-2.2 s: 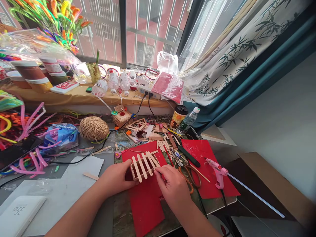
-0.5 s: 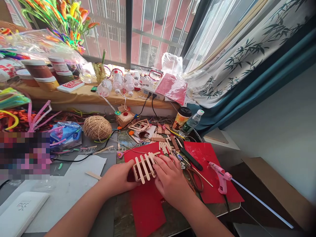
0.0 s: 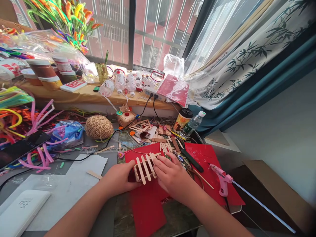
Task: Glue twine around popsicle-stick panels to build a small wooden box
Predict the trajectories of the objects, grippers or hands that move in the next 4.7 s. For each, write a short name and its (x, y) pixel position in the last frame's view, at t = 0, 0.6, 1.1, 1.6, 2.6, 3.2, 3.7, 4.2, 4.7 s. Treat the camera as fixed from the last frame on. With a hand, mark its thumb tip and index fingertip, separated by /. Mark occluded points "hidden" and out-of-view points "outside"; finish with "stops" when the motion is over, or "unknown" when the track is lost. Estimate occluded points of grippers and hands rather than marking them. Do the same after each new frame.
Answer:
single popsicle stick: (155, 158) (159, 164) (159, 162) stops
right hand: (158, 174)/(151, 170) (164, 172)/(167, 182) (164, 171)/(168, 183) (164, 170)/(167, 181) (173, 170)/(171, 174) (165, 169)/(167, 180) (165, 170)/(165, 179) (164, 169)/(165, 180) (163, 169)/(163, 178)

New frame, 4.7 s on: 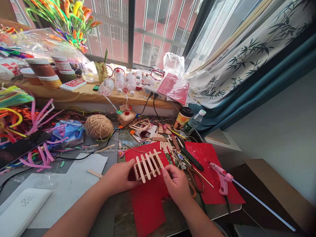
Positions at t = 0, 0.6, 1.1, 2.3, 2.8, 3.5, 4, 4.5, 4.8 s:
left hand: (138, 181)/(137, 171) (138, 182)/(137, 172) (138, 181)/(137, 172) (138, 181)/(137, 171) (138, 182)/(137, 171) (138, 182)/(138, 172) (138, 182)/(137, 172) (139, 190)/(137, 168) (126, 156)/(128, 152)
right hand: (163, 168)/(163, 177) (163, 168)/(163, 177) (165, 168)/(166, 178) (162, 168)/(166, 177) (163, 169)/(168, 178) (162, 170)/(167, 178) (166, 165)/(166, 168) (175, 173)/(172, 170) (176, 169)/(173, 167)

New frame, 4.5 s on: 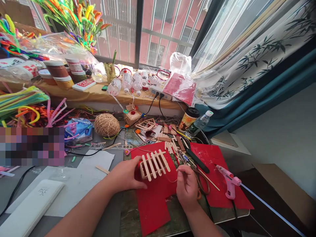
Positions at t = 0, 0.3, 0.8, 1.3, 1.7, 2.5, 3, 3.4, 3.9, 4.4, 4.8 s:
small popsicle-stick box: (151, 169) (151, 167) (151, 167) (151, 167) (147, 168) (150, 160) (145, 156) (148, 156) (148, 161) (148, 165) (151, 167)
bunch of popsicle sticks: (154, 165) (154, 165) (154, 165) (154, 163) (152, 161) (166, 174) stops
left hand: (144, 187)/(142, 166) (133, 153)/(134, 150) (132, 151)/(134, 152) (150, 178)/(153, 160) (146, 176)/(150, 164) (142, 168)/(147, 154) (139, 154)/(139, 146) (146, 166)/(137, 141) (141, 163)/(141, 145) (142, 161)/(142, 148) (150, 178)/(145, 149)
right hand: (180, 173)/(177, 170) (181, 169)/(179, 167) (178, 169)/(174, 165) (159, 174)/(166, 154) (152, 164)/(155, 149) (166, 154)/(163, 147) (159, 167)/(160, 149) (164, 161)/(160, 150) (161, 170)/(163, 149) (160, 167)/(161, 154) (168, 158)/(158, 155)

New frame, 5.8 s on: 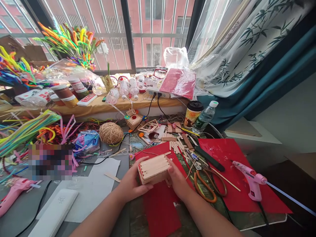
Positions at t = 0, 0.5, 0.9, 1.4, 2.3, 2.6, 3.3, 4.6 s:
small popsicle-stick box: (155, 170) (152, 173) (148, 167) (135, 153) (162, 190) (142, 163) (157, 206) (151, 208)
cut length of twine: (191, 170) (191, 170) (191, 170) (191, 170) (188, 176) (179, 185) (148, 163) (169, 164)
left hand: (151, 184)/(147, 157) (145, 177)/(147, 159) (143, 168)/(141, 154) (129, 155)/(124, 149) (154, 200)/(156, 173) (129, 166)/(136, 147) (149, 191)/(160, 178) (154, 181)/(162, 184)
right hand: (169, 166)/(158, 157) (164, 175)/(155, 162) (156, 176)/(156, 157) (158, 175)/(153, 169) (189, 159)/(190, 162) (197, 164)/(198, 165) (164, 175)/(159, 175) (164, 187)/(159, 186)

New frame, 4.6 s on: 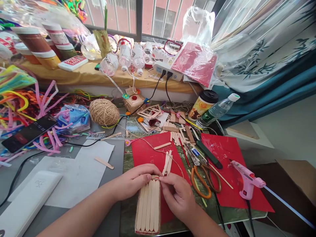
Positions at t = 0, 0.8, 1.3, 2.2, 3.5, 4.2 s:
left hand: (154, 177)/(162, 180) (159, 175)/(163, 181) (154, 177)/(161, 175) (153, 184)/(155, 182) (154, 182)/(157, 178) (148, 182)/(149, 183)
right hand: (164, 183)/(159, 182) (165, 184)/(161, 184) (161, 193)/(162, 184) (165, 186)/(162, 185) stops

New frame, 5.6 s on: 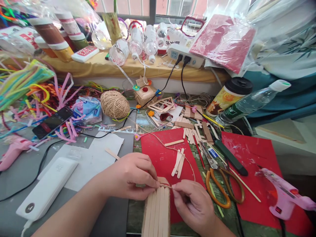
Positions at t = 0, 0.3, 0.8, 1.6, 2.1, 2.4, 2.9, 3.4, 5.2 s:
small popsicle-stick box: (157, 211) (157, 210) (154, 212) (164, 209) (162, 210) (163, 204) (163, 204) (164, 205) (149, 155)
cut length of twine: (184, 157) (184, 157) (186, 157) (184, 163) (178, 154) (180, 153) (181, 153) (182, 155) (166, 138)
left hand: (155, 188)/(160, 192) (155, 187)/(160, 192) (149, 218)/(160, 194) (158, 206)/(167, 181) (160, 189)/(161, 183) (164, 178)/(165, 175) (159, 182)/(166, 175) (156, 192)/(167, 171) (154, 169)/(155, 146)
right hand: (176, 190)/(172, 191) (176, 192)/(171, 194) (168, 211)/(172, 199) (175, 185)/(171, 178) (171, 179)/(168, 183) (171, 181)/(169, 182) (171, 181)/(169, 182) (171, 181)/(170, 183) (181, 154)/(177, 149)

